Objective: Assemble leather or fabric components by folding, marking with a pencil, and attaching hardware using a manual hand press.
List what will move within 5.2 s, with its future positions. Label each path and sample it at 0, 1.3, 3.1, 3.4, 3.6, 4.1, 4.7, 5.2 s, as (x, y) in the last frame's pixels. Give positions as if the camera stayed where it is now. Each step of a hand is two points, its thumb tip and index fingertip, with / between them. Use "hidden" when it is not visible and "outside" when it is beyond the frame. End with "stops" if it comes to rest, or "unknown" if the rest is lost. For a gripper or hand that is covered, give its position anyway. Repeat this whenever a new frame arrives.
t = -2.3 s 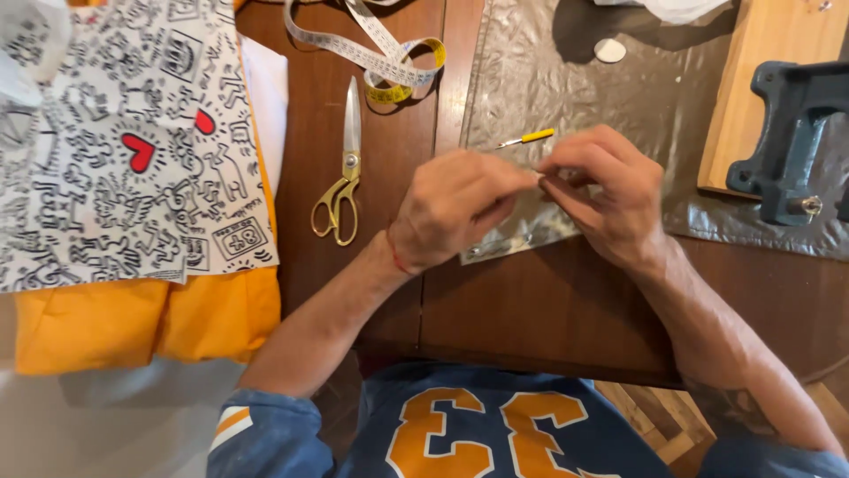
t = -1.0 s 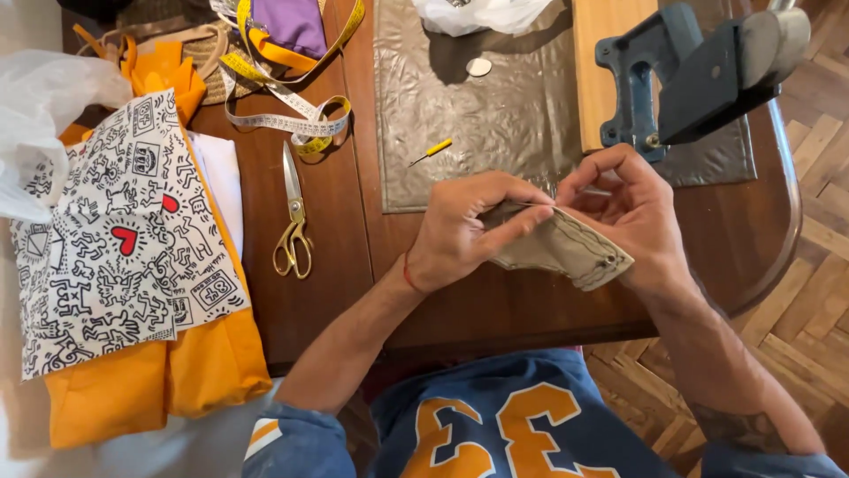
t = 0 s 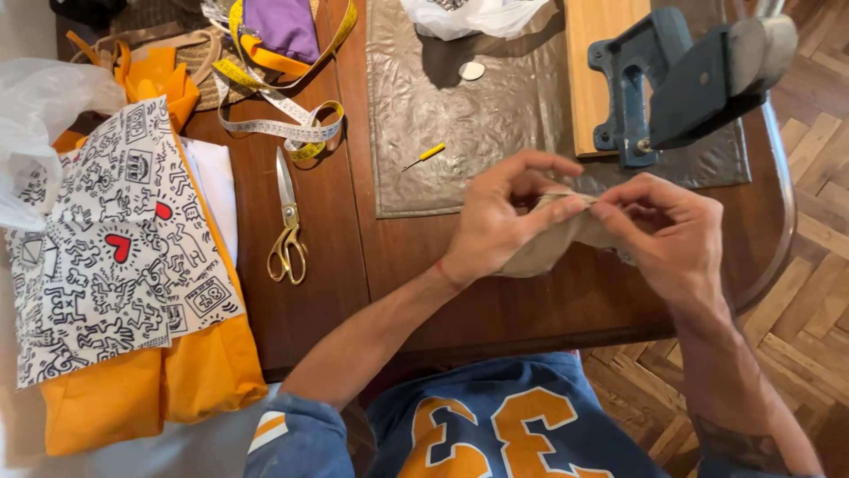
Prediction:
beige fabric pocket: (557, 236) (610, 210) (617, 183) (617, 183) (617, 183) (617, 183) (602, 207) (446, 182)
hand press lever with blue grip: (769, 7) hidden hidden hidden hidden outside outside outside
left hand: (583, 204)/(579, 175) (644, 158)/(642, 138) outside/(648, 23) outside outside outside (616, 188)/(611, 177) (412, 150)/(416, 146)

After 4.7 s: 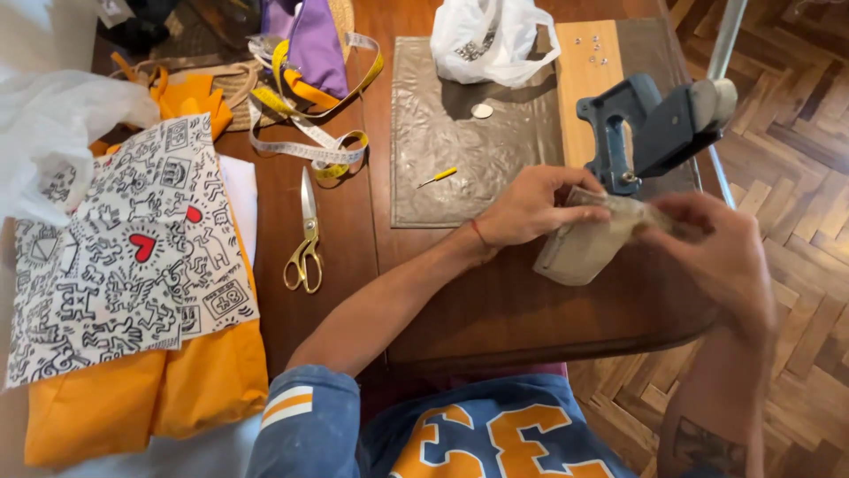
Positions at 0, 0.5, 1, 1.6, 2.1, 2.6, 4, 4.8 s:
beige fabric pocket: (592, 236) (472, 203) (440, 78) outside outside outside outside hidden
white striped fabric pocket: hidden hidden outside outside outside hidden (493, 299) (493, 299)
left hand: (605, 218)/(600, 210) (448, 173)/(449, 172) unknown
right hand: (641, 236)/(646, 217) (561, 258)/(560, 220) (532, 274)/(529, 261) (518, 267)/(519, 256) (512, 274)/(512, 262) (550, 250)/(531, 234) (570, 413)/(557, 372) (557, 356)/(564, 338)

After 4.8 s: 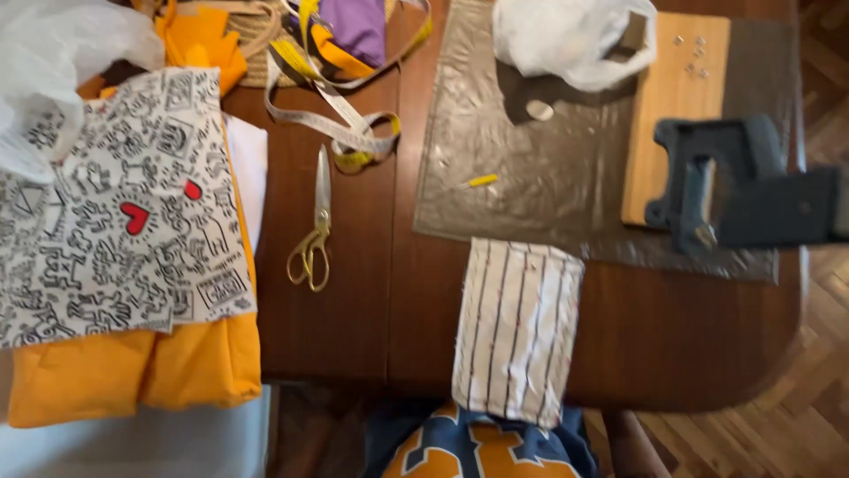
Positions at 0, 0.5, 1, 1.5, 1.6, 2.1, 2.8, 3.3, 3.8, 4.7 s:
white striped fabric pocket: (517, 332) (517, 332) (498, 326) (506, 323) (506, 324) (504, 325) (505, 321) (500, 323) (502, 320) (510, 315)
yellow-handled seam ripper: (479, 182) (479, 182) (479, 182) (475, 178) (480, 172) (507, 280) (615, 260) (513, 294) (505, 287) (508, 270)
left hand: (351, 426)/(349, 406) (495, 310)/(478, 280) (487, 279)/(480, 251) (472, 264)/(472, 257) (472, 260)/(472, 255) (471, 254)/(465, 258) (468, 243)/(476, 249) (469, 250)/(469, 253) (480, 253)/(472, 250) (481, 249)/(478, 252)
right hand: (563, 370)/(573, 349) (578, 403)/(565, 389) (526, 277)/(531, 260) (469, 186)/(476, 174) (477, 181)/(480, 172) (491, 279)/(502, 271) (602, 254)/(617, 262) (496, 287)/(511, 287) (490, 281)/(503, 282) (499, 275)/(499, 258)

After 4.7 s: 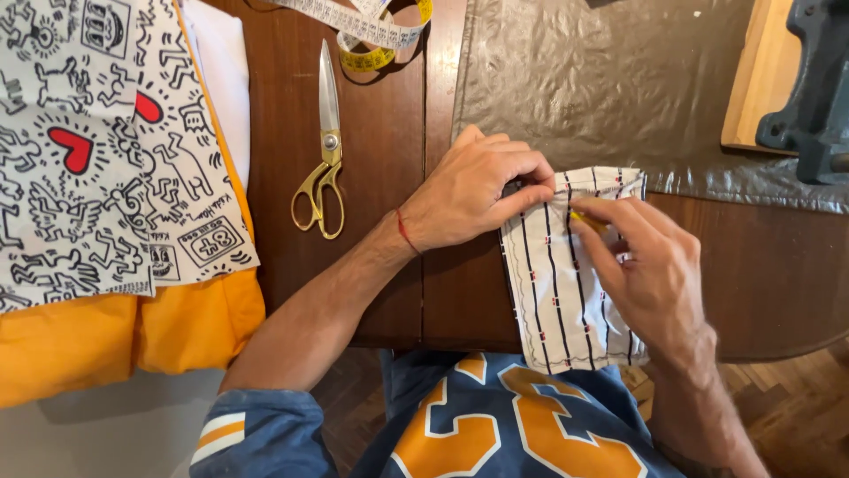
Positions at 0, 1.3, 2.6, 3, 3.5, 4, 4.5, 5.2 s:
white striped fabric pocket: (573, 270) (569, 271) (572, 275) (568, 271) (568, 271) (574, 272) (589, 278) (590, 279)
yellow-handled seam ripper: (582, 218) (569, 214) (639, 241) (631, 225) (633, 224) (648, 206) (634, 201) (623, 207)
left hand: (554, 192)/(545, 195) (573, 196)/(559, 204) (594, 185)/(559, 198) (600, 187)/(579, 184) (600, 184)/(580, 185) (608, 184)/(589, 186) (616, 192)/(594, 195) (628, 197)/(603, 203)
right hand: (573, 225)/(573, 203) (570, 213)/(567, 213) (618, 234)/(626, 232) (618, 213)/(625, 208) (620, 215)/(626, 211) (633, 203)/(628, 199) (632, 197)/(628, 189) (616, 203)/(621, 194)

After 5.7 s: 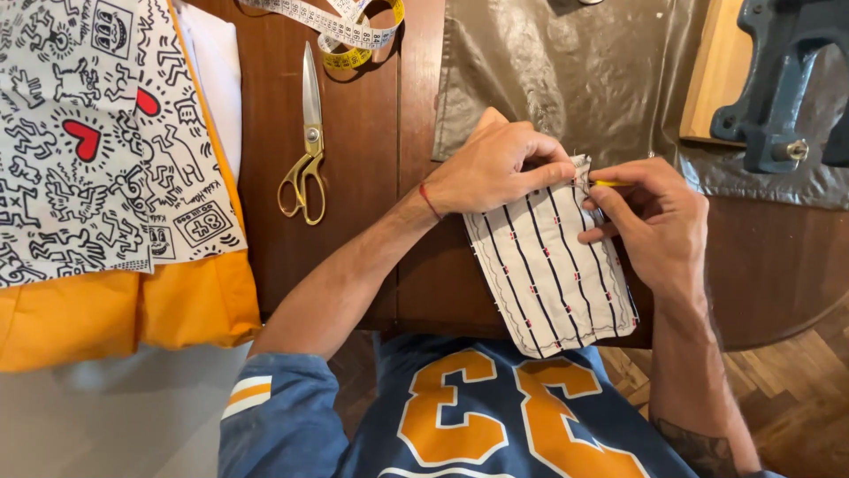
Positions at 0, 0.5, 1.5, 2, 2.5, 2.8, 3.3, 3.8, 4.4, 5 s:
white striped fabric pocket: (549, 260) (547, 270) (533, 198) (533, 196) (528, 197) (527, 198) (521, 199) (528, 201) (605, 212) (708, 420)
yellow-handled seam ripper: (601, 183) (602, 151) (604, 88) stops
left hand: (578, 171)/(569, 186) (526, 220)/(533, 190) (494, 144)/(499, 98) (494, 139)/(498, 108) (494, 142)/(488, 117) (489, 138)/(487, 116) (491, 138)/(483, 123) (495, 137)/(502, 103) (553, 277)/(554, 275) outside
right hand: (593, 190)/(593, 179) (597, 123)/(607, 104) outside (581, 9)/(555, 1) (511, 139)/(496, 127) (492, 138)/(493, 132) (500, 134)/(493, 128) (502, 123)/(501, 100) (580, 250)/(591, 255) (768, 414)/(792, 421)

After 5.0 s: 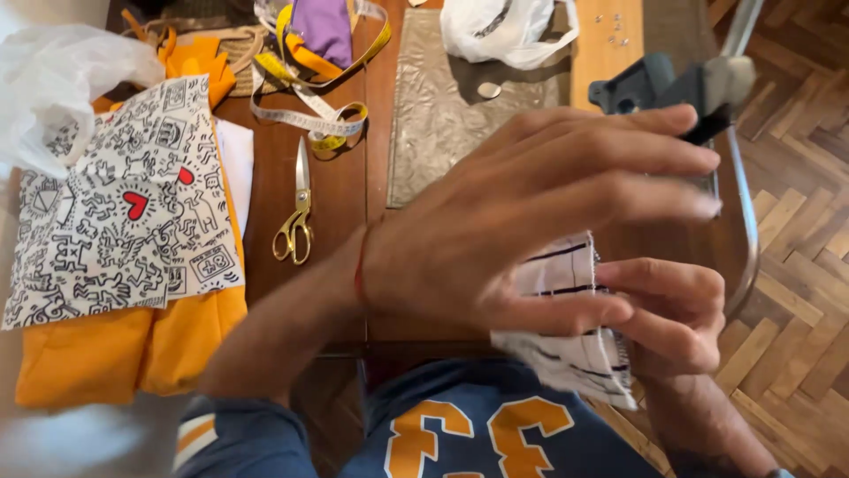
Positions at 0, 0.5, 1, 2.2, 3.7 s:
white striped fabric pocket: (570, 325) (641, 296) (615, 251) (627, 196) (617, 206)
left hand: (633, 313)/(689, 223) (631, 313)/(639, 269) (619, 233)/(611, 222) (627, 168)/(628, 158) (637, 178)/(622, 160)
right hand: (604, 309)/(622, 313) (620, 294)/(635, 281) (620, 234)/(630, 217) (634, 161)/(660, 134) (640, 186)/(654, 174)

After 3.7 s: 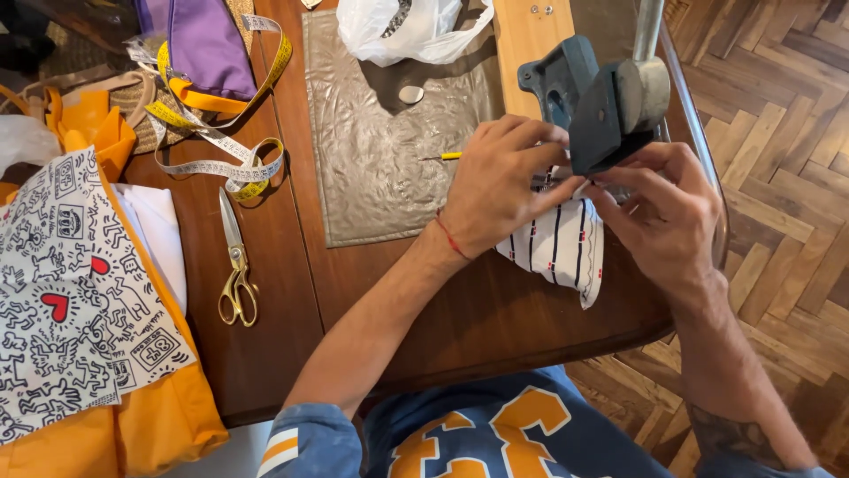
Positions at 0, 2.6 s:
white striped fabric pocket: (557, 239) (567, 255)
hand press lever with blue grip: (649, 27) (767, 275)
left hand: (585, 181)/(566, 160) (592, 17)/(579, 56)
right hand: (591, 184)/(604, 170) outside

